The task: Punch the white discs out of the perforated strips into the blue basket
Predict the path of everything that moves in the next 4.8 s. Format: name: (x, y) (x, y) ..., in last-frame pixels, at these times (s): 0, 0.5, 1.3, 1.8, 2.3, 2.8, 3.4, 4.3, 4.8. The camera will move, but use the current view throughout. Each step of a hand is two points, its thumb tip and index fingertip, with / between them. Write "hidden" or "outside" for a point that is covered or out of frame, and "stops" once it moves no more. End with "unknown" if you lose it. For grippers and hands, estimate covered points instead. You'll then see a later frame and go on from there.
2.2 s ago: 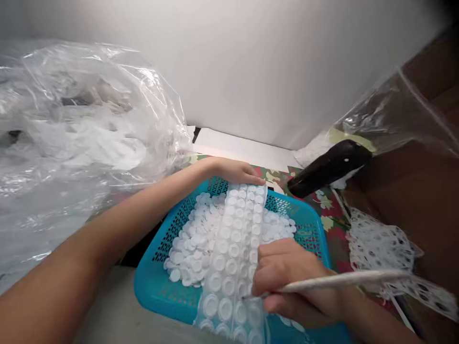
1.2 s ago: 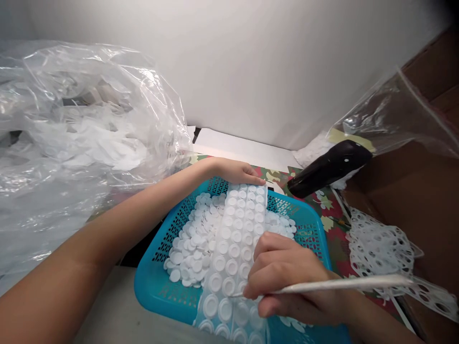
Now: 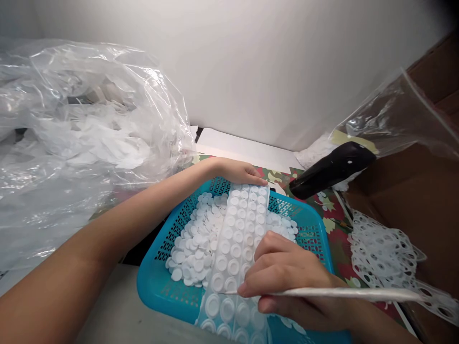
translucent strip of white discs: (238, 258) (239, 248) (235, 246) (241, 237) (235, 253) (236, 281) (238, 269) (241, 254) (242, 254)
white-handled craft knife: (323, 292) (271, 315) (212, 253) (212, 253) (208, 253) (225, 234) (277, 233) outside (365, 314)
right hand: (261, 312)/(242, 298) (233, 306)/(231, 299) (247, 281)/(235, 278) (236, 272)/(220, 254) (215, 261)/(218, 262) (211, 261)/(217, 265) (250, 258)/(248, 270) outside (292, 341)/(272, 339)

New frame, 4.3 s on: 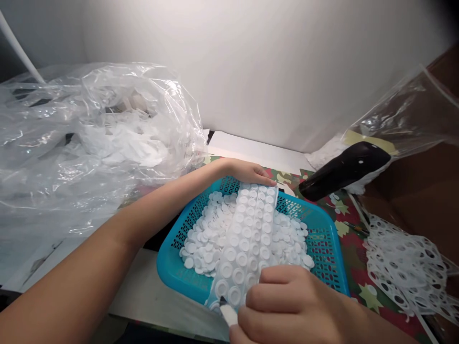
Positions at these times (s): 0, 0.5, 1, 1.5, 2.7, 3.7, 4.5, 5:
white-handled craft knife: (231, 318) (350, 281) (326, 306) (235, 310) hidden outside (343, 306) (252, 332)
right hand: outside/(242, 342) (286, 301)/(271, 306) (249, 319)/(250, 321) (232, 331)/(254, 335) unknown

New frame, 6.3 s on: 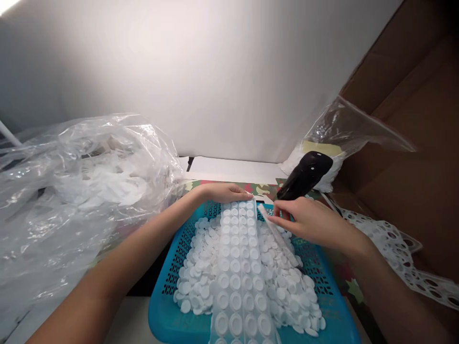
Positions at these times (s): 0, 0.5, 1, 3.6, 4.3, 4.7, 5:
translucent strip of white discs: (240, 268) (240, 255) (240, 251) (208, 245) (243, 248) (241, 249) (244, 252)
white-handled craft knife: (278, 237) (285, 243) stops
left hand: (254, 197)/(247, 208) (254, 191)/(238, 198) (253, 185)/(238, 197) (223, 161)/(189, 184) (252, 178)/(248, 180) (251, 193)/(250, 195) (246, 194)/(247, 199)
right hand: (271, 217)/(284, 224) (257, 205)/(258, 200) (262, 220)/(264, 216) (267, 206)/(259, 200) (257, 199)/(252, 200) (255, 200)/(249, 202) (253, 204)/(248, 204)

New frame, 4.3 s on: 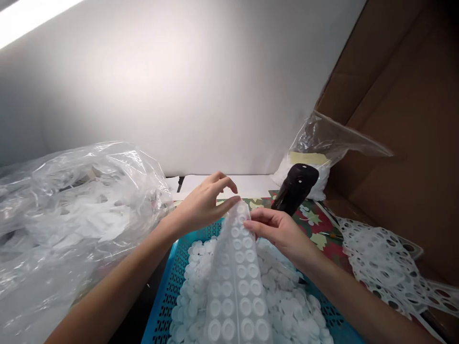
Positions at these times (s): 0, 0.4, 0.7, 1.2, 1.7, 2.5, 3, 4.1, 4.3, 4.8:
translucent strip of white discs: (237, 282) (235, 284) (238, 286) (237, 286) (238, 286) (236, 287) (237, 283) (237, 291) (238, 292) (235, 295)
left hand: (241, 200)/(238, 201) (241, 216)/(241, 217) (236, 217)/(238, 222) (237, 220)/(239, 215) (239, 220)/(240, 222) (227, 214)/(229, 217) (215, 234)/(209, 233) (229, 230)/(224, 233) (228, 228)/(221, 234) (223, 231)/(222, 232)
right hand: (247, 222)/(243, 224) (246, 224)/(240, 225) (244, 228)/(240, 227) (245, 225)/(236, 222) (247, 220)/(243, 227) (243, 229)/(240, 232) (250, 221)/(247, 225) (237, 243)/(229, 229) (238, 242)/(229, 235) (241, 240)/(231, 242)

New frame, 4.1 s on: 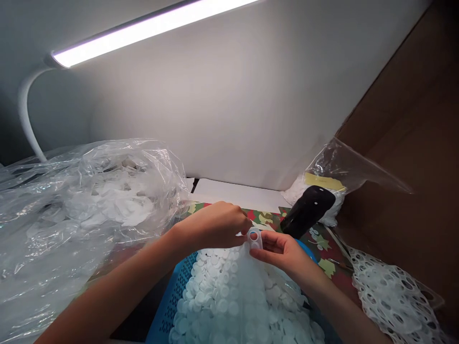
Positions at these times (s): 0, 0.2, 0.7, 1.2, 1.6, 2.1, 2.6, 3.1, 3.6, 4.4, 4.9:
translucent strip of white discs: (247, 296) (248, 297) (246, 299) (247, 300) (247, 299) (247, 298) (248, 302) (244, 297) (247, 301) (247, 307) (249, 308)
left hand: (244, 236)/(238, 238) (243, 234)/(235, 238) (238, 236)/(237, 237) (241, 235)/(239, 238) (244, 235)/(242, 237) (244, 236)/(244, 237) (243, 230)/(242, 234) (229, 242)/(223, 242) (244, 242)/(237, 246) (245, 253)/(230, 254) (244, 249)/(229, 246)
right hand: (252, 249)/(244, 235) (254, 249)/(243, 240) (256, 247)/(245, 247) (256, 244)/(246, 244) (257, 243)/(247, 243) (258, 243)/(247, 239) (256, 248)/(266, 259) (258, 243)/(257, 246) (260, 240)/(264, 248) (252, 252)/(258, 246) (254, 250)/(265, 250)

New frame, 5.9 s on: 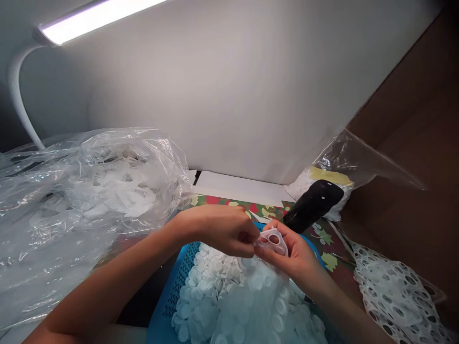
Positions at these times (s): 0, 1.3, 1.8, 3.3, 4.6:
translucent strip of white discs: (255, 301) (260, 303) (259, 303) (247, 299) (246, 298)
left hand: (250, 248)/(235, 248) (244, 237)/(233, 240) (254, 241)/(246, 245) (241, 227)/(237, 228) (264, 245)/(272, 226)
right hand: (262, 243)/(268, 245) (260, 246)/(263, 242) (262, 236)/(263, 248) (276, 272)/(282, 276) (266, 240)/(267, 234)

